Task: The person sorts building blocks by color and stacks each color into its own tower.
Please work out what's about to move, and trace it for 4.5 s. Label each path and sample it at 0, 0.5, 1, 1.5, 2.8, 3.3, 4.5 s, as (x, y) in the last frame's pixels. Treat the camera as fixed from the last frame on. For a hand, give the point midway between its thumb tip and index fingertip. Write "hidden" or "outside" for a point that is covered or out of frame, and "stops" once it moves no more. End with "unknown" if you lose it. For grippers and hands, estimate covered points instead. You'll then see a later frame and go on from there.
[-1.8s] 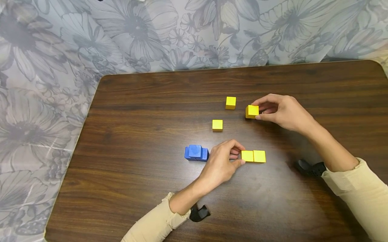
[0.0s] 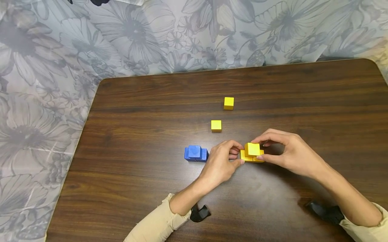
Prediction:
right hand: (262, 152) (260, 156) (258, 156) (257, 157) (258, 157) (262, 153) (253, 115)

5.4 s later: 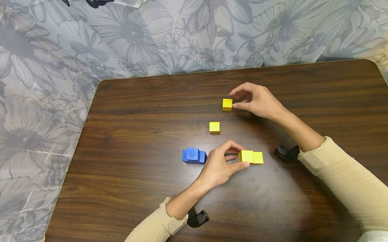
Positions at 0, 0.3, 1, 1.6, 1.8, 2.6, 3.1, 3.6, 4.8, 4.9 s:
yellow cube block: (227, 105) (227, 105) (226, 105) (228, 105) (234, 107) (253, 121) (259, 137) (261, 148) (260, 157) (260, 157)
right hand: (238, 100) (234, 102) (232, 105) (235, 104) (241, 105) (261, 120) (269, 137) (270, 149) (268, 159) (268, 159)

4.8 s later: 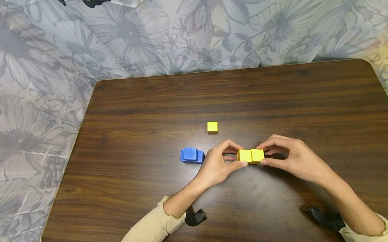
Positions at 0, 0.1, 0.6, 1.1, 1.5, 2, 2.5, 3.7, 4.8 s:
yellow cube block: (212, 127) (212, 127) (212, 127) (212, 127) (212, 127) (212, 127) (212, 127) (216, 126) (246, 132)
right hand: (265, 158) (265, 158) (264, 153) (254, 134) (243, 122) (229, 119) (221, 123) (222, 126) (254, 133)

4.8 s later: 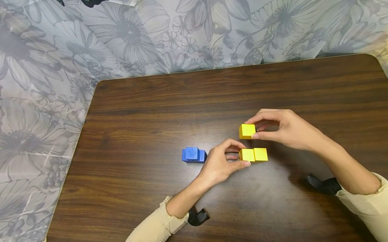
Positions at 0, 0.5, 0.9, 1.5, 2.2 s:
yellow cube block: (247, 131) (255, 143) (257, 150) (256, 154) (255, 153)
right hand: (256, 132) (263, 143) (265, 152) (264, 156) (266, 154)

